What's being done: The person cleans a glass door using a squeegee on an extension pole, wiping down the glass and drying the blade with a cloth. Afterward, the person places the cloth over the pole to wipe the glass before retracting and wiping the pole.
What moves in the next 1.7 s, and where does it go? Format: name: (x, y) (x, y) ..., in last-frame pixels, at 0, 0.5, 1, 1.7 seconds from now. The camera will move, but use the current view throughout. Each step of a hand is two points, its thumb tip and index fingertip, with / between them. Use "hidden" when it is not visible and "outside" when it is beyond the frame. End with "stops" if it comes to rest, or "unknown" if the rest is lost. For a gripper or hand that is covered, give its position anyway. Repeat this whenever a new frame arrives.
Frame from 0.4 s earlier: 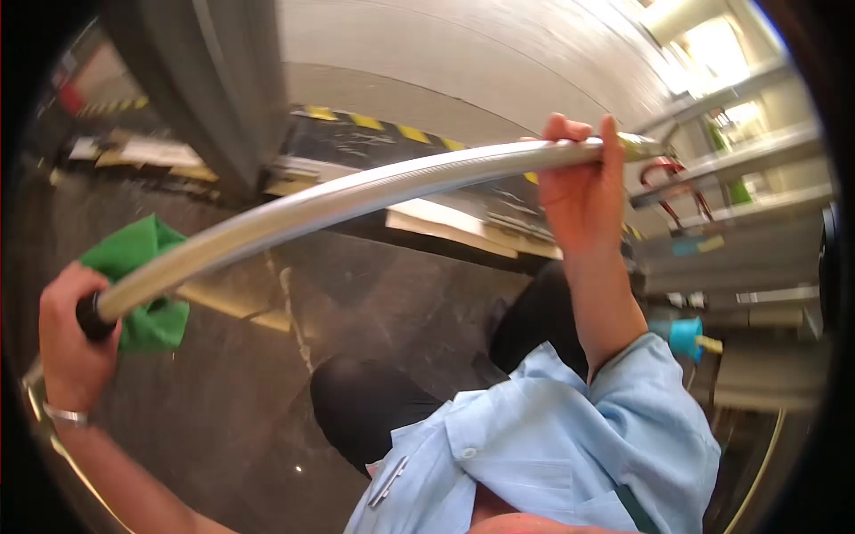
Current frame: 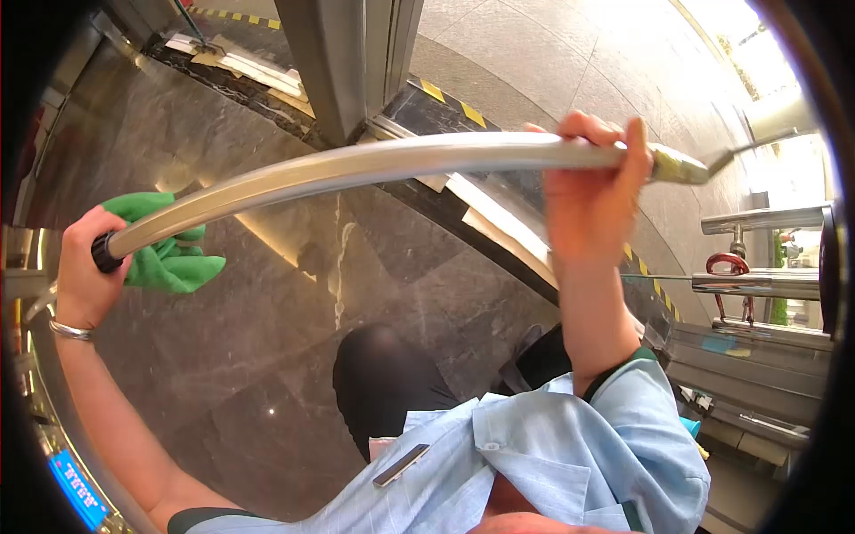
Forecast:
squeegee on silver extension pole: (297, 178) (206, 230) (286, 296) (307, 309)
green cloth: (163, 248) (162, 354) (277, 390) (273, 356)
left hand: (122, 249)/(115, 232) (141, 355)/(131, 352) (253, 384)/(242, 381) (282, 370)/(274, 369)
right hand: (645, 132)/(619, 147) (321, 91)/(305, 121) (351, 178)/(346, 193) (357, 199)/(357, 208)

